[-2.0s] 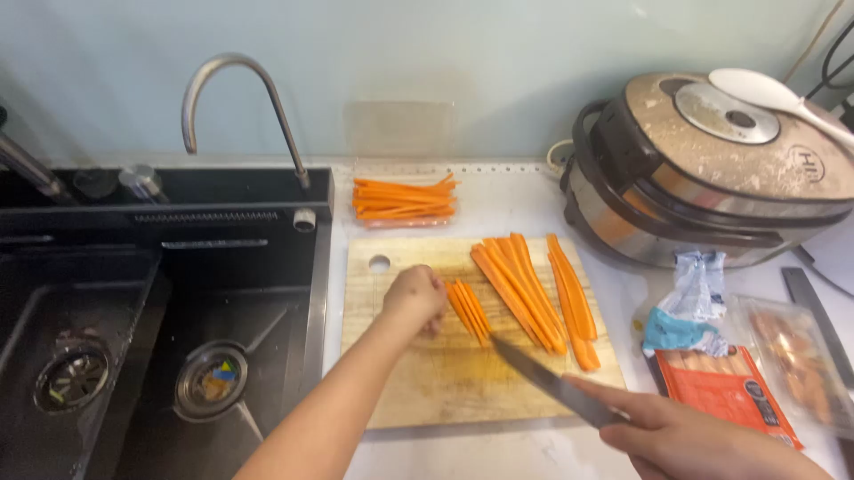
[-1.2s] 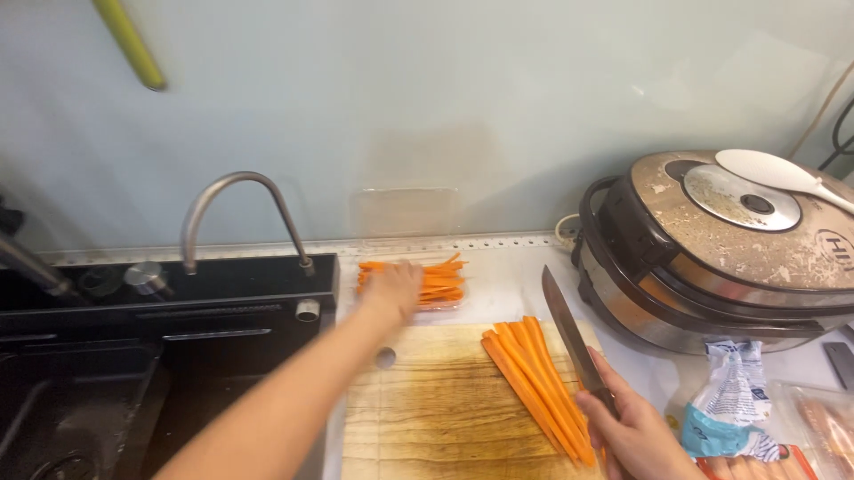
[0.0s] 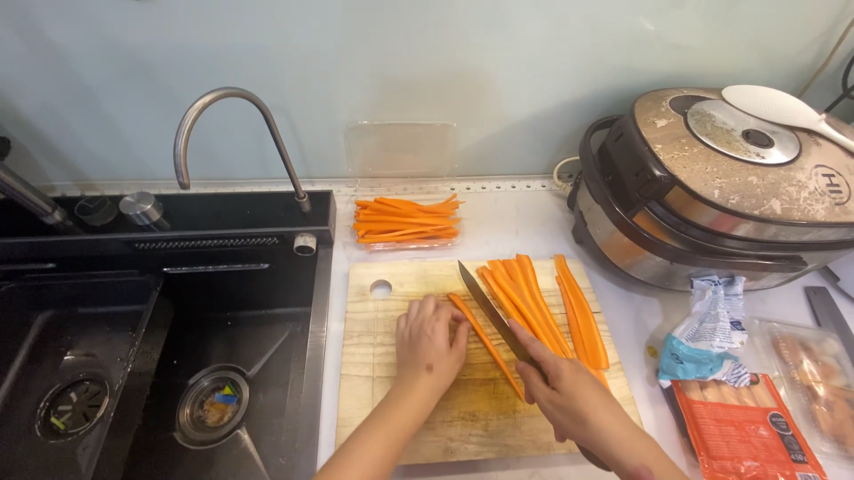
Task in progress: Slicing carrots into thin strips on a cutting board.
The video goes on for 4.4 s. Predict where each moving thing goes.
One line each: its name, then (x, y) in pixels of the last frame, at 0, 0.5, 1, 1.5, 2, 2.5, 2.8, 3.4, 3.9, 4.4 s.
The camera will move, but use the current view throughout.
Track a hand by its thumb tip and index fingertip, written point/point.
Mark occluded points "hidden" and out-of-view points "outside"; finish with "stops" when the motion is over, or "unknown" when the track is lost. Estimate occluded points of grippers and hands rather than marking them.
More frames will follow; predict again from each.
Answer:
kitchen knife with dark handle: (520, 349) (514, 348) (532, 360) (613, 445) (518, 348) (503, 335) (523, 351) (569, 368) (570, 341) (548, 316)
left hand: (468, 329)/(464, 322) (457, 310)/(450, 315) (463, 307)/(448, 308) (456, 309)/(450, 311) (456, 305)/(447, 310) (460, 299)/(443, 306) (459, 301)/(445, 302) (444, 300)/(437, 302) (450, 317)/(475, 301) (465, 355)/(467, 339)
right hand: (516, 366)/(511, 320) (509, 362)/(498, 319) (535, 369)/(512, 328) outside/(606, 433) (515, 359)/(502, 315) (500, 344)/(484, 305) (528, 360)/(506, 318) (569, 384)/(550, 340) (561, 357)/(561, 319) (534, 333)/(548, 291)

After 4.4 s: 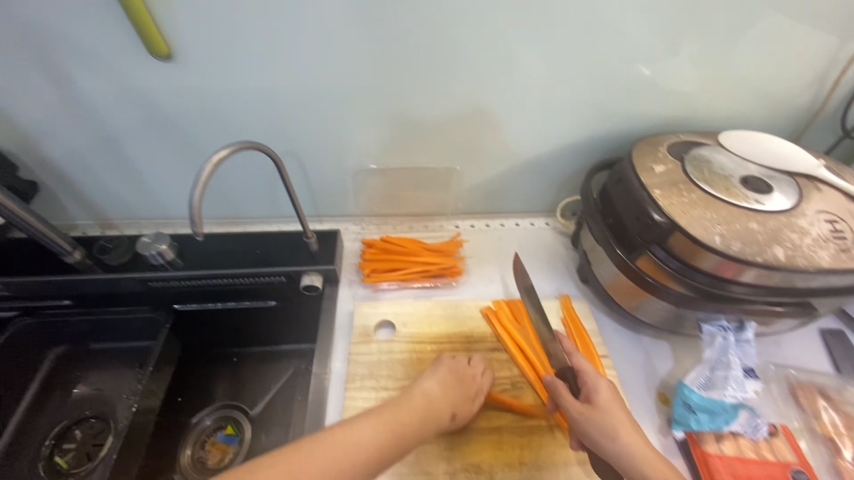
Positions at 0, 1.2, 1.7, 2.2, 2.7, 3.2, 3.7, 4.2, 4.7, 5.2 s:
kitchen knife with dark handle: (556, 359) (557, 334) (510, 385) (496, 402) (553, 479) outside (493, 391) (530, 438) outside (501, 397)
long carrot slice: hidden (525, 361) (463, 403) (469, 398) stops
left hand: (471, 396)/(474, 378) (499, 323)/(503, 325) (444, 376)/(437, 340) (473, 430)/(443, 355) (479, 425)/(440, 350) (481, 429)/(440, 351) (477, 425)/(441, 351) stops
right hand: (542, 377)/(557, 332) (532, 360)/(568, 296) (505, 400)/(505, 344) (502, 416)/(483, 366) outside/(526, 429) outside/(589, 463) (496, 403)/(478, 352) (535, 447)/(509, 393) outside (498, 410)/(484, 359)

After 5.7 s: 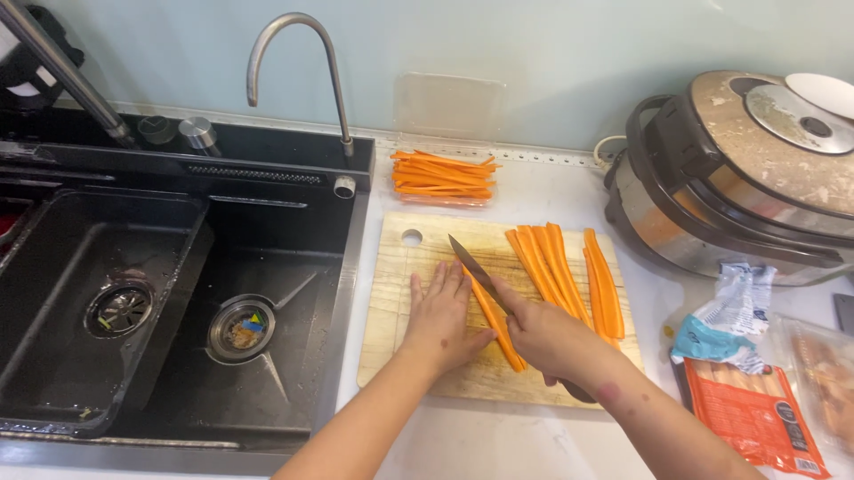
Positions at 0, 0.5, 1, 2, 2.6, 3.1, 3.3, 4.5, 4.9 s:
kitchen knife with dark handle: (507, 308) (553, 365) (624, 434) (509, 298) (528, 275) (594, 263) (603, 267) (568, 272) (568, 272)
long carrot slice: (492, 319) (489, 310) (487, 304) (497, 327) (493, 312) (490, 258) (461, 163) hidden hidden
left hand: (492, 337)/(464, 271) (490, 334)/(461, 268) (491, 332)/(462, 267) (492, 335)/(492, 314) (472, 325)/(475, 313) (462, 269)/(479, 252) (447, 167)/(460, 152) (500, 261)/(512, 261) (469, 276)/(490, 275)
right hand: (515, 316)/(499, 275) (569, 375)/(536, 326) (637, 444)/(588, 384) (506, 336)/(533, 260) (510, 312)/(546, 232) (571, 282)/(620, 237) (584, 285)/(632, 246) (539, 291)/(597, 237) (540, 286)/(597, 240)

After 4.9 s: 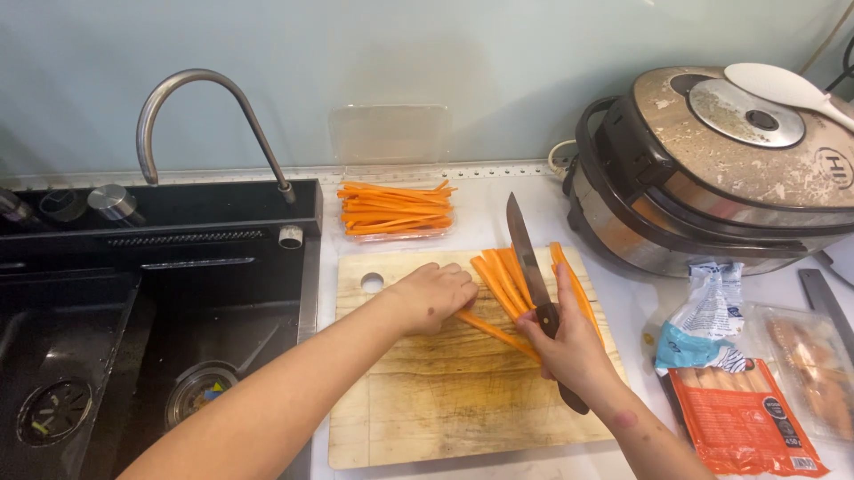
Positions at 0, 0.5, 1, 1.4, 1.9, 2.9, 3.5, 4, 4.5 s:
kitchen knife with dark handle: (542, 300) (539, 305) (509, 324) (509, 321) (497, 329) (561, 398) (545, 353) (490, 323) (519, 346)
long carrot slice: (491, 329) (463, 349) (425, 333) (466, 324) (471, 326) (473, 323) (471, 325) (468, 324) (467, 318)
left hand: (443, 313)/(464, 309) (433, 296)/(442, 293) (420, 329)/(433, 297) (461, 328)/(449, 297) (462, 325)/(448, 291) (462, 321)/(447, 288) (436, 282)/(428, 285) (436, 278)/(427, 282) (437, 275)/(428, 279)
right hand: (516, 321)/(567, 262) (516, 325)/(563, 263) (507, 342)/(510, 286) (505, 341)/(500, 289) (501, 344)/(486, 297) (570, 414)/(536, 359) (549, 370)/(526, 316) (490, 335)/(474, 291) (524, 353)/(501, 308)

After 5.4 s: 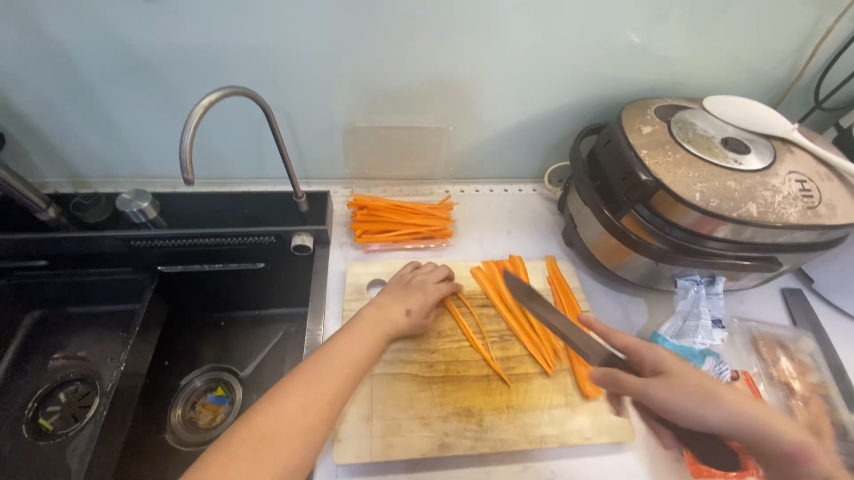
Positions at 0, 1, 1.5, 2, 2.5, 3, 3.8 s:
kitchen knife with dark handle: (595, 353) (509, 245) (535, 260) (559, 289) (531, 315) (504, 333) (496, 328)
long carrot slice: (474, 333) (416, 224) (400, 191) hidden hidden hidden hidden
long carrot slice: hidden hidden hidden (509, 320) (455, 334) (469, 331) (473, 331)
left hand: (436, 301)/(458, 284) (380, 243)/(407, 228) (376, 203)/(379, 197) (475, 290)/(491, 284) (429, 317)/(449, 293) (466, 348)/(453, 292) (471, 350)/(450, 291)
right hand: (592, 381)/(576, 325) (501, 272)/(527, 211) (516, 276)/(556, 228) (538, 311)/(580, 258) (514, 332)/(553, 273) (500, 345)/(496, 298) (495, 336)/(486, 296)

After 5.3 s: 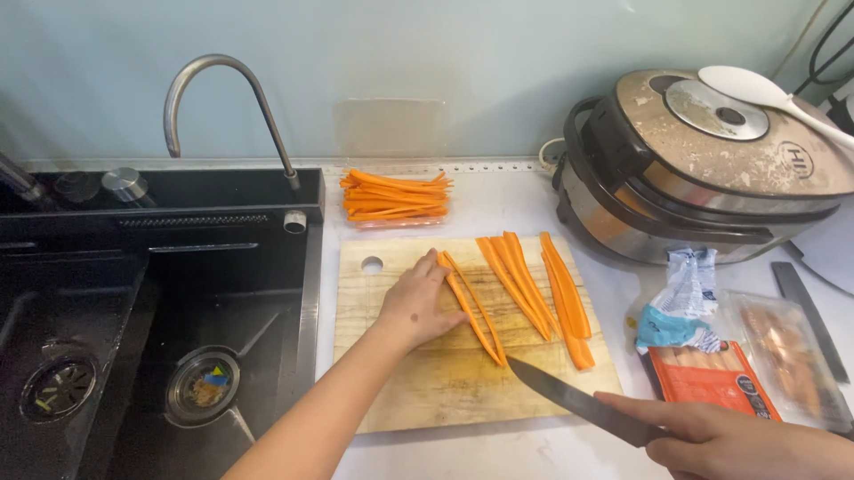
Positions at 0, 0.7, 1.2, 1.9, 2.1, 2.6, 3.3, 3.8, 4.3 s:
kitchen knife with dark handle: (624, 428) (489, 314) (511, 332) (588, 419) (627, 447) (524, 303) (538, 250) (524, 265) (518, 267)
long carrot slice: (472, 308) (472, 320) (472, 312) (468, 302) (472, 306) (466, 317) (406, 205) (408, 197) (401, 191)
left hand: (465, 324)/(443, 269) (440, 275)/(431, 278) (441, 271)/(433, 279) (441, 267)/(433, 273) (437, 266)/(430, 273) (435, 300)/(442, 292) (378, 203)/(386, 184) (391, 192)/(395, 187) (382, 198)/(378, 168)
right hand: (654, 457)/(597, 410) (487, 322)/(476, 282) (518, 339)/(497, 300) (601, 428)/(554, 376) (655, 471)/(594, 421) (496, 328)/(531, 260) (515, 275)/(558, 218) (502, 296)/(541, 227) (514, 292)/(537, 226)

